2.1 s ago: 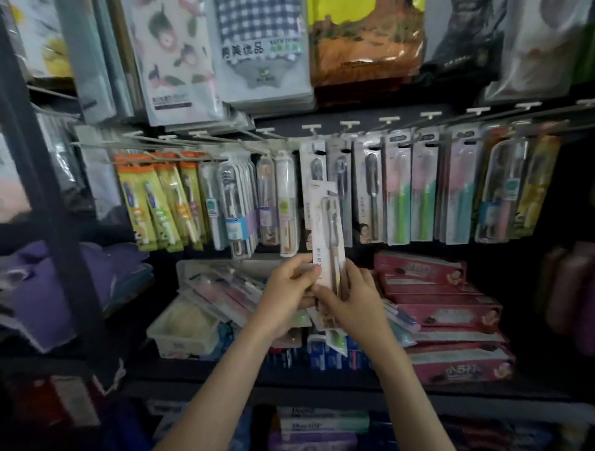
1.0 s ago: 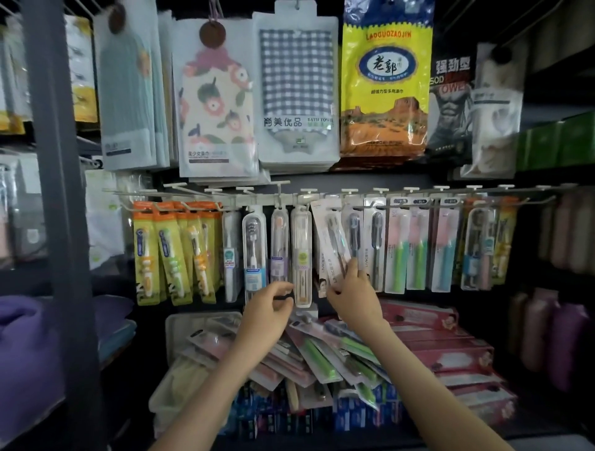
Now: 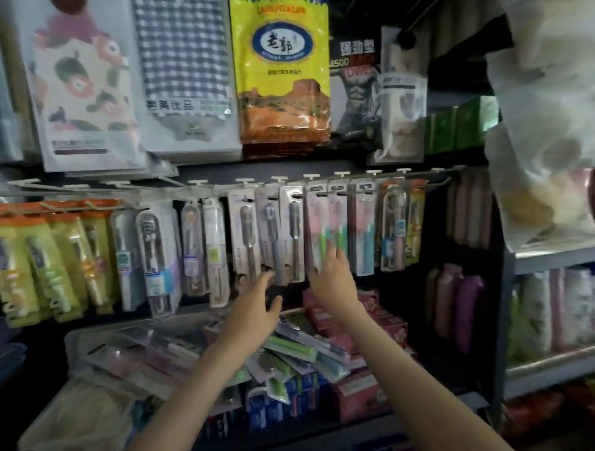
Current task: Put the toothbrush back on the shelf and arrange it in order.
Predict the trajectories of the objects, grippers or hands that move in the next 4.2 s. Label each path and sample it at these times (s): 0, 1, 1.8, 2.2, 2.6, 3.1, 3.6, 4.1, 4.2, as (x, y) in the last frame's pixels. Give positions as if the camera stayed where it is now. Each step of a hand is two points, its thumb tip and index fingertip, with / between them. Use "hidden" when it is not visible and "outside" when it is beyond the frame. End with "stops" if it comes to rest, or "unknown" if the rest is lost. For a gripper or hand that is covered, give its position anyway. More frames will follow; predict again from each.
pink toothbrush in slim clear case: (400, 228) (413, 222) (369, 242) (221, 266) (115, 272) (119, 258) (109, 253) (103, 255) (103, 257)
left hand: (276, 290)/(269, 264) (405, 260)/(403, 236) (376, 276)/(366, 254) (210, 288)/(205, 264) (35, 303)/(38, 273) (7, 299)/(26, 276) (2, 321)/(22, 301) (35, 307)/(49, 283) (48, 302)/(61, 277)
right hand: (306, 265)/(325, 237) (403, 247)/(410, 243) (375, 268)/(378, 253) (228, 287)/(235, 269) (119, 301)/(130, 284) (110, 285)/(124, 277) (89, 287)/(114, 243) (91, 303)/(103, 250) (92, 300)/(105, 252)

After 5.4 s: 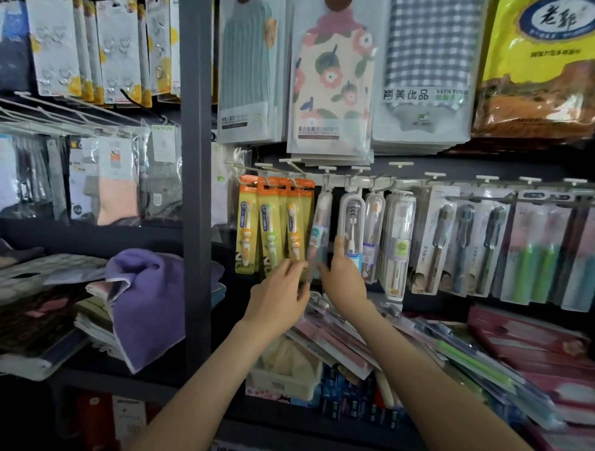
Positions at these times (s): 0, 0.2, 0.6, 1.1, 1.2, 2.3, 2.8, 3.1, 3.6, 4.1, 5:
children's toothbrush in yellow-orange pack: outside outside outside outside outside outside (457, 342) (309, 296) (294, 224) (298, 224) (293, 228)
left hand: (309, 278)/(307, 259) (344, 291)/(342, 269) (567, 320)/(549, 291) outside outside outside (420, 362)/(409, 329) (252, 303)/(255, 282) (235, 248)/(240, 238) (234, 246)/(237, 241) (272, 280)/(271, 271)
right hand: (324, 259)/(341, 232) (359, 273)/(368, 241) outside outside outside outside (454, 370)/(461, 344) (314, 338)/(322, 309) (294, 255)/(309, 233) (287, 247)/(309, 229) (340, 303)/(354, 272)

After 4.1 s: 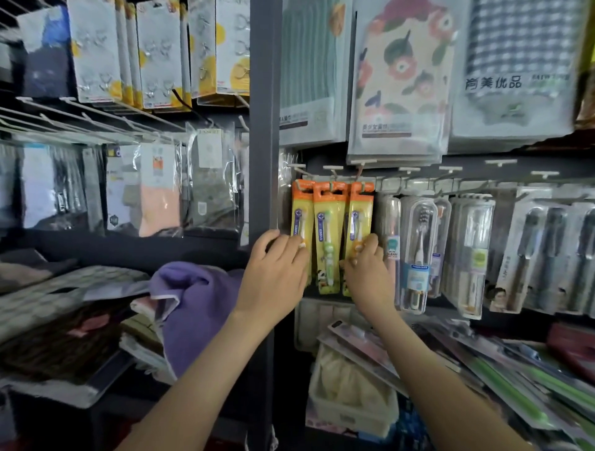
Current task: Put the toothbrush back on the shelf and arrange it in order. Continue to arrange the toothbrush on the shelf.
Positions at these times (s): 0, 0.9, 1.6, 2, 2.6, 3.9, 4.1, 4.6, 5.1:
left hand: (298, 260)/(299, 254) (346, 298)/(340, 287) outside outside outside outside outside outside outside
right hand: (346, 258)/(370, 238) (430, 326)/(443, 288) outside outside outside outside outside outside outside

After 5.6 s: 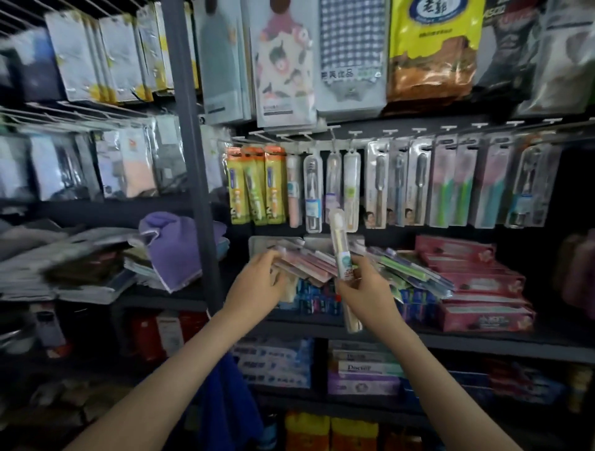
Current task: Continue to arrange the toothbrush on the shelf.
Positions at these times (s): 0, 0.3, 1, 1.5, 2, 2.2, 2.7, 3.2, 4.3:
cream toothbrush in slim clear case: (344, 268) (307, 239) (389, 225) (385, 223) (312, 207) (298, 195) (289, 186) (281, 184) (291, 187)
left hand: (284, 271)/(283, 253) (250, 230)/(253, 212) (342, 225)/(343, 200) (338, 223)/(331, 201) (287, 208)/(287, 186) (275, 202)/(274, 180) (261, 203)/(262, 181) (235, 205)/(238, 186) (217, 178)/(224, 173)
right hand: (338, 278)/(344, 259) (295, 247)/(304, 234) (377, 234)/(392, 215) (383, 231)/(387, 212) (311, 216)/(315, 195) (296, 202)/(299, 181) (285, 194)/(293, 179) (268, 195)/(282, 179) (271, 201)/(286, 187)

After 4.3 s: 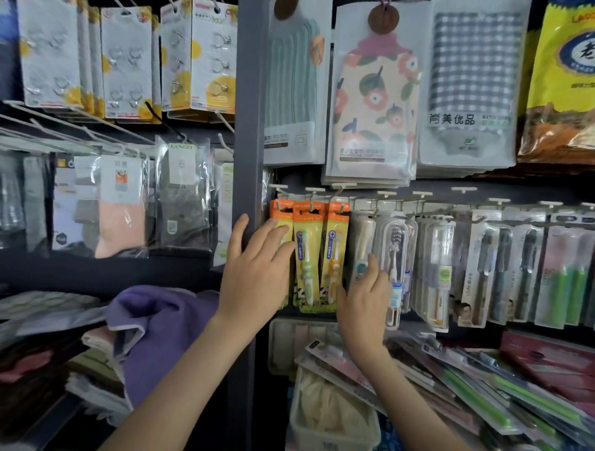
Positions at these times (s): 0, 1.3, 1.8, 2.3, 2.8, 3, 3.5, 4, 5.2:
left hand: (277, 251)/(285, 243) (275, 254)/(279, 249) (455, 386)/(454, 364) outside outside outside outside outside outside
right hand: (337, 284)/(362, 264) (310, 275)/(327, 257) (491, 404)/(489, 379) outside outside outside outside outside outside

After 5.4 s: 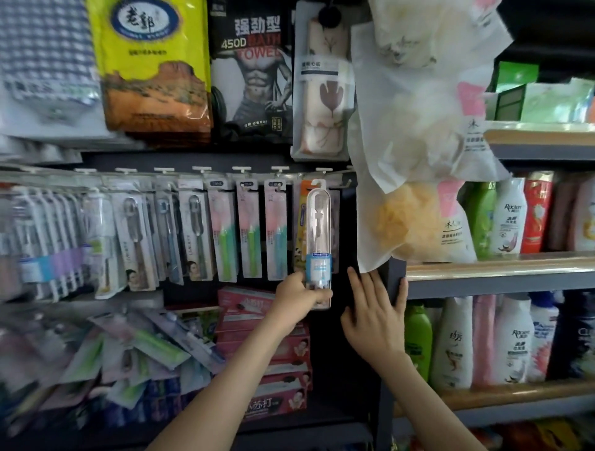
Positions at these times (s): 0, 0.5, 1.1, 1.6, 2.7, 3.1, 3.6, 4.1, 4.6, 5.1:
toothbrush in wide clear case with blue label: (319, 246) (320, 280) (257, 334) (17, 303) (49, 276) (37, 256) (52, 245) (82, 238) (78, 230) (78, 230)
left hand: (329, 292)/(321, 281) (304, 283)/(300, 265) (224, 377)/(235, 355) outside outside outside outside outside (61, 267)/(66, 231) (264, 265)/(270, 228)
right hand: (352, 311)/(357, 272) (314, 315)/(325, 279) (231, 345)/(257, 332) outside/(49, 277) (29, 276)/(77, 258) (14, 261)/(65, 225) (32, 248)/(77, 218) (82, 260)/(99, 229) (81, 256)/(99, 226) (303, 268)/(317, 249)

